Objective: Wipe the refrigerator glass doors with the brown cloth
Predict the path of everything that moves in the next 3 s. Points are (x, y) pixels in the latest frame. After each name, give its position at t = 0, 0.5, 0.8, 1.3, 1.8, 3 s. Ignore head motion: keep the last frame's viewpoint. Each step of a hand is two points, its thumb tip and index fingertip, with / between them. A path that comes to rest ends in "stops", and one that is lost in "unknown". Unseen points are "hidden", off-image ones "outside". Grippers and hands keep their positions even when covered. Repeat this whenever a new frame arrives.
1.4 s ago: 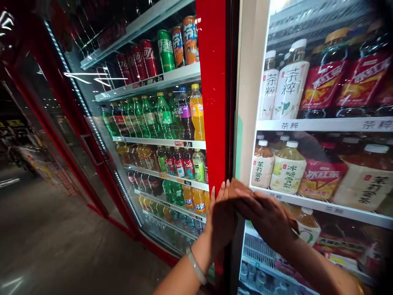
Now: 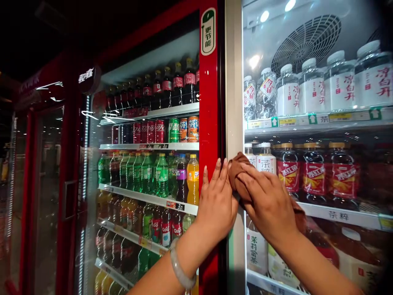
brown cloth: (252, 184) (236, 141) (228, 159) (230, 122) (225, 79) (232, 252)
left hand: (228, 195)/(233, 166) (222, 155)/(224, 134) (216, 171)/(223, 151) (219, 137)/(230, 118) (214, 98)/(221, 82) (211, 270)/(224, 240)
right hand: (247, 192)/(238, 177) (233, 151)/(226, 136) (228, 170)/(221, 154) (231, 131)/(226, 116) (225, 85)/(222, 79) (238, 270)/(226, 246)

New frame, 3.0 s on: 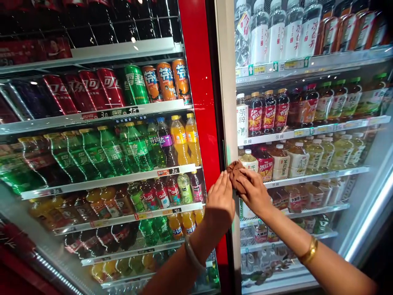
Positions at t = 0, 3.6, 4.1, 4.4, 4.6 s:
white-framed glass refrigerator door: (310, 160) hidden hidden outside outside

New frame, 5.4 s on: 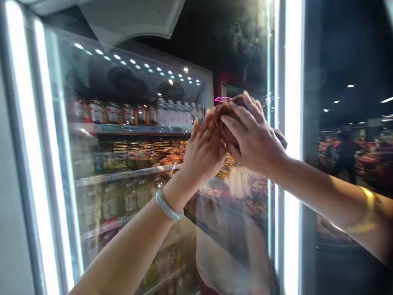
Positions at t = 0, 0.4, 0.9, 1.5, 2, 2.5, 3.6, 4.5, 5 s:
brown cloth: (241, 121) (220, 85) (205, 83) (173, 80) (156, 101) (134, 105) (98, 114) (105, 144) (115, 158)
left hand: (222, 143)/(221, 118) (204, 106)/(204, 85) (187, 101)/(189, 83) (152, 114)/(149, 93) (131, 118)/(132, 97) (111, 121)/(113, 102) (84, 142)/(83, 124) (90, 166)/(91, 148) (102, 178)/(100, 160)
right hand: (227, 140)/(220, 118) (208, 100)/(200, 80) (190, 94)/(181, 76) (155, 89)/(154, 78) (131, 105)/(129, 96) (112, 109)/(110, 101) (74, 123)/(71, 114) (84, 153)/(79, 144) (95, 166)/(89, 160)

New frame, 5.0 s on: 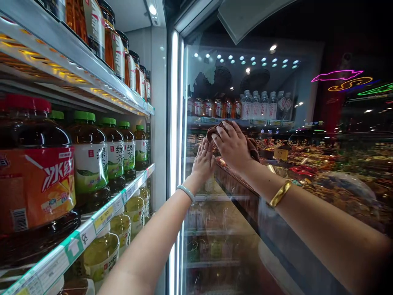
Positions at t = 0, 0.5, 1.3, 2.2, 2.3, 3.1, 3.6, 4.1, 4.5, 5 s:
brown cloth: (230, 140) (239, 139) (287, 184) (346, 171) (350, 178) outside outside outside outside outside
left hand: (213, 156)/(212, 141) (218, 160)/(218, 144) (257, 178)/(254, 156) (299, 183)/(304, 156) (305, 191)/(310, 163) (382, 240)/(378, 200) outside outside outside outside/(390, 290)
right hand: (216, 145)/(210, 139) (225, 144)/(219, 136) (268, 187)/(259, 174) (317, 176)/(314, 156) (322, 187)/(320, 168) outside outside outside outside outside

